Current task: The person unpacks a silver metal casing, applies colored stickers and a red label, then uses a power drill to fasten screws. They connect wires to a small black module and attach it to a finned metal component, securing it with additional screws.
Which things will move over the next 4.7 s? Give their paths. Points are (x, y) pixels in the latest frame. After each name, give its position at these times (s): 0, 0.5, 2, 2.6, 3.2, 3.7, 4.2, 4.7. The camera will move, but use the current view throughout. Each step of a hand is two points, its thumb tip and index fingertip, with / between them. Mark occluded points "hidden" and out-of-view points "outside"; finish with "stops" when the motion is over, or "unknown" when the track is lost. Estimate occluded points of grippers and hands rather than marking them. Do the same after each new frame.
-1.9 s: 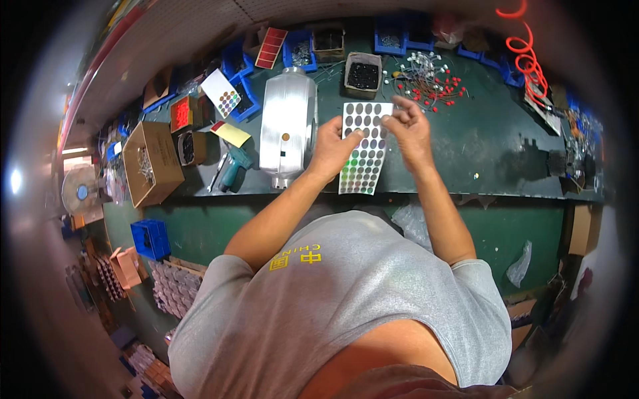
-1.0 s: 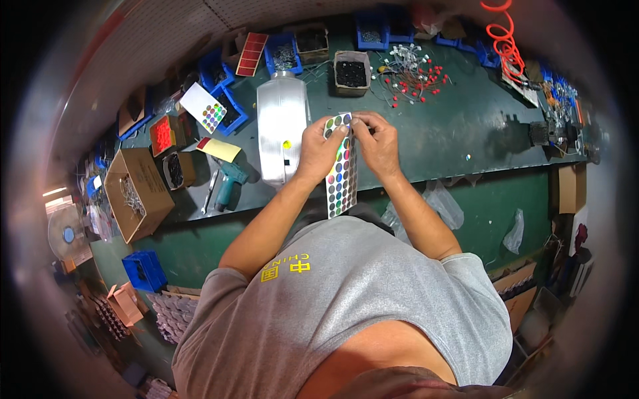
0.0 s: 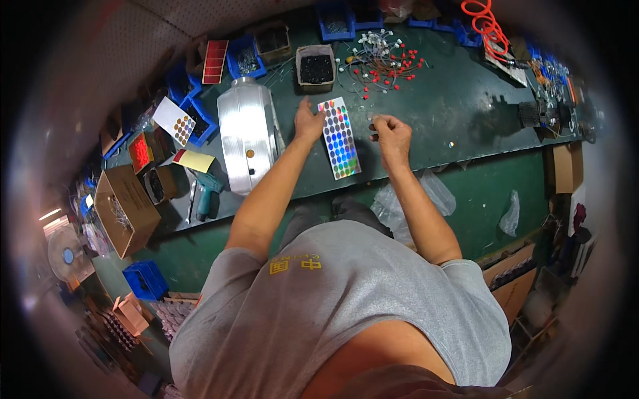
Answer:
silver casing top shell: (241, 137) (241, 137) (241, 137) (241, 137) (260, 134) (255, 135) (238, 142) (261, 139)
silver casing bottom shell: (266, 135) (266, 135) (266, 135) (266, 135) (281, 131) (273, 134) (265, 142) (252, 150)
small oval holographic sticker: (372, 119) (323, 126) (269, 117) (266, 118) (273, 118) (262, 122) hidden hidden
left hand: (324, 111)/(312, 97) (312, 133)/(322, 127) (231, 198)/(245, 194) (232, 197)/(245, 194) (267, 198)/(276, 194) (267, 193)/(280, 183) (269, 194)/(262, 193) (291, 196)/(271, 195)
right hand: (376, 116)/(372, 120) (328, 131)/(328, 125) (263, 124)/(273, 114) (263, 125)/(272, 115) (283, 130)/(294, 129) (285, 144)/(283, 128) (323, 148)/(322, 135) (344, 158)/(342, 148)

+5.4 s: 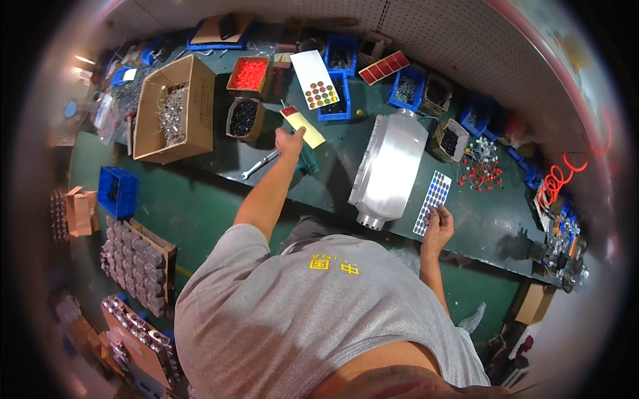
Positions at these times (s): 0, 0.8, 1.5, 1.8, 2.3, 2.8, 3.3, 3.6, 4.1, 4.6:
yellow label backing sheet: (304, 128) (337, 150) (354, 176) (355, 158) (307, 178) (223, 208) (190, 190) (190, 159) hidden hidden
red rectangular label: (289, 111) (348, 117) (378, 147) (406, 142) (329, 152) (236, 184) (219, 187) (215, 178) (205, 179) (291, 185)
left hand: (305, 130)/(287, 131) (333, 137)/(337, 130) (361, 160)/(363, 155) (352, 146)/(346, 144) (319, 155)/(320, 150) (221, 218)/(226, 215) (199, 200)/(200, 196) (193, 162)/(194, 158) (212, 199)/(217, 201) (283, 174)/(291, 184)
right hand: (435, 212)/(438, 206) (350, 140)/(356, 123) (376, 153)/(373, 149) (414, 149)/(410, 147) (351, 141)/(348, 139) (251, 165)/(252, 167) (232, 169)/(236, 171) (228, 163)/(232, 166) (224, 164)/(226, 166) (315, 183)/(316, 179)

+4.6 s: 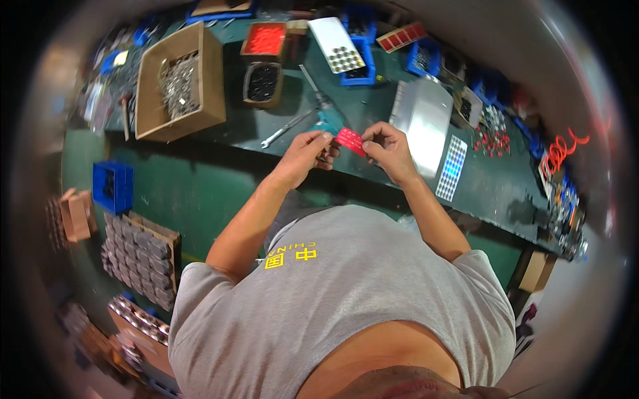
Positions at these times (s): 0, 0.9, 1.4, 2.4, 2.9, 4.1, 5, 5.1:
red rectangular label: (350, 142) (428, 111) (431, 101) (431, 94) (430, 94) (426, 94) (433, 91) (433, 91)
left hand: (328, 134)/(335, 145) (417, 107)/(413, 110) (420, 99)/(414, 101) (423, 95)/(413, 96) (423, 95)/(414, 95) (425, 91)/(403, 69) (318, 138)/(310, 119) (318, 138)/(310, 120)
right hand: (364, 143)/(364, 139) (436, 118)/(436, 121) (440, 107)/(441, 107) (439, 102)/(448, 100) (438, 102)/(447, 100) (440, 99)/(446, 100) (418, 189)/(413, 189) (414, 188)/(409, 187)

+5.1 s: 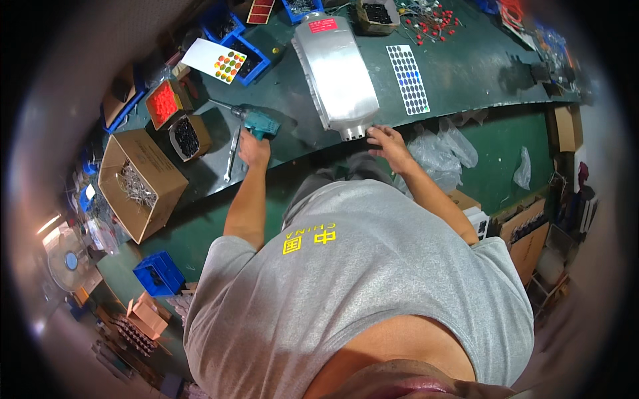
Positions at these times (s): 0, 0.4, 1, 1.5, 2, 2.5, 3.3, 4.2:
silver casing top shell: (338, 74) (334, 74) (325, 68) (324, 66) (324, 63) (311, 67) (314, 68) (327, 78)
red rectangular label: (323, 25) (319, 26) (310, 25) (313, 26) (320, 25) (309, 28) (322, 27) (322, 20)
teal cordless drill: (260, 122) (250, 162) (390, 121) (395, 115) (399, 109) (395, 113) (381, 104) (217, 36)
left hand: (263, 139)/(247, 131) (262, 176)/(261, 162) (353, 138)/(353, 117) (360, 133)/(362, 111) (362, 121)/(365, 105) (357, 112)/(361, 97) (357, 124)/(356, 110) (237, 61)/(228, 52)
right hand: (372, 129)/(371, 128) (351, 130)/(349, 130) (338, 131)/(339, 131) (338, 132)/(339, 134) (339, 134)/(339, 135) (340, 130)/(338, 133) (358, 126)/(359, 115) (391, 95)/(388, 96)

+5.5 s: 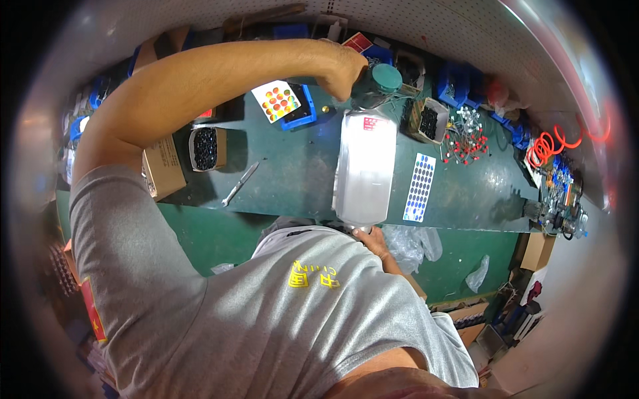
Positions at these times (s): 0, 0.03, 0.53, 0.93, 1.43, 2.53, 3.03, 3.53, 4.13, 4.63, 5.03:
silver casing top shell: (365, 167) (365, 167) (366, 167) (366, 166) (362, 160) (362, 160) (362, 163) (403, 191) (426, 194) (435, 200) (434, 189)
red rectangular label: (369, 124) (370, 124) (372, 124) (378, 126) (376, 123) (376, 123) (376, 122) (423, 147) (422, 168) (427, 178) hidden
teal cordless drill: (379, 84) (379, 85) (373, 85) (349, 85) (268, 167) (265, 197) stops
left hand: (338, 99)/(349, 84) (338, 100)/(350, 85) (334, 95)/(342, 85) (327, 108)/(329, 86) (272, 185)/(260, 164) (265, 167)/(271, 146) (377, 92)/(368, 93) (420, 106)/(408, 107) (414, 140)/(403, 143) (411, 146)/(401, 144) (501, 189)/(497, 175)
right hand: (355, 232)/(355, 226) (355, 232)/(355, 226) (353, 231)/(354, 227) (355, 229)/(355, 224) (388, 226)/(384, 223) (343, 202)/(344, 191) (369, 223)/(364, 221) (401, 250)/(397, 247) (439, 222)/(433, 222) (464, 225)/(460, 222) (482, 225)/(477, 222)

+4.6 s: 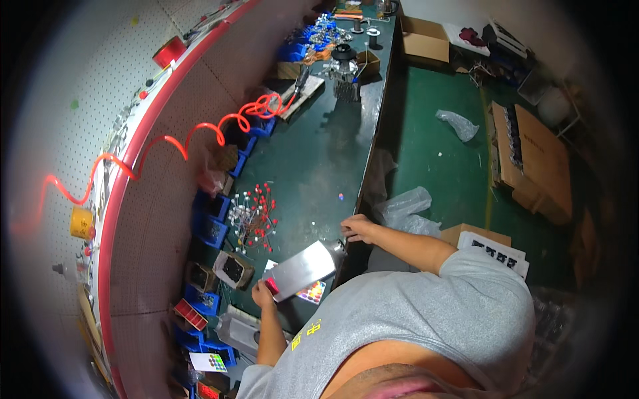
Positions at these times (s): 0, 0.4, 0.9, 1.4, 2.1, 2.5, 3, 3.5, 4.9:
silver casing top shell: (301, 271) (284, 280) stops
finned metal heater core with black fan: (344, 72) (344, 72) (340, 75) (355, 106) (332, 182) (290, 271) (248, 335) (253, 332) (263, 331)
left hand: (259, 279)/(262, 281) (292, 182)/(283, 183) (335, 56)/(319, 59) (360, 110)/(352, 94) (317, 222)/(317, 219) (305, 336)/(304, 334) (284, 380)/(284, 379) (282, 376)/(281, 375) (284, 360)/(286, 361)
right hand: (341, 223)/(340, 225) (357, 180)/(355, 186) (359, 97)/(352, 114) (367, 94)/(352, 100) (338, 162)/(331, 174) (285, 257)/(280, 258) (240, 338)/(228, 309) (246, 342)/(233, 311) (296, 356)/(275, 353)

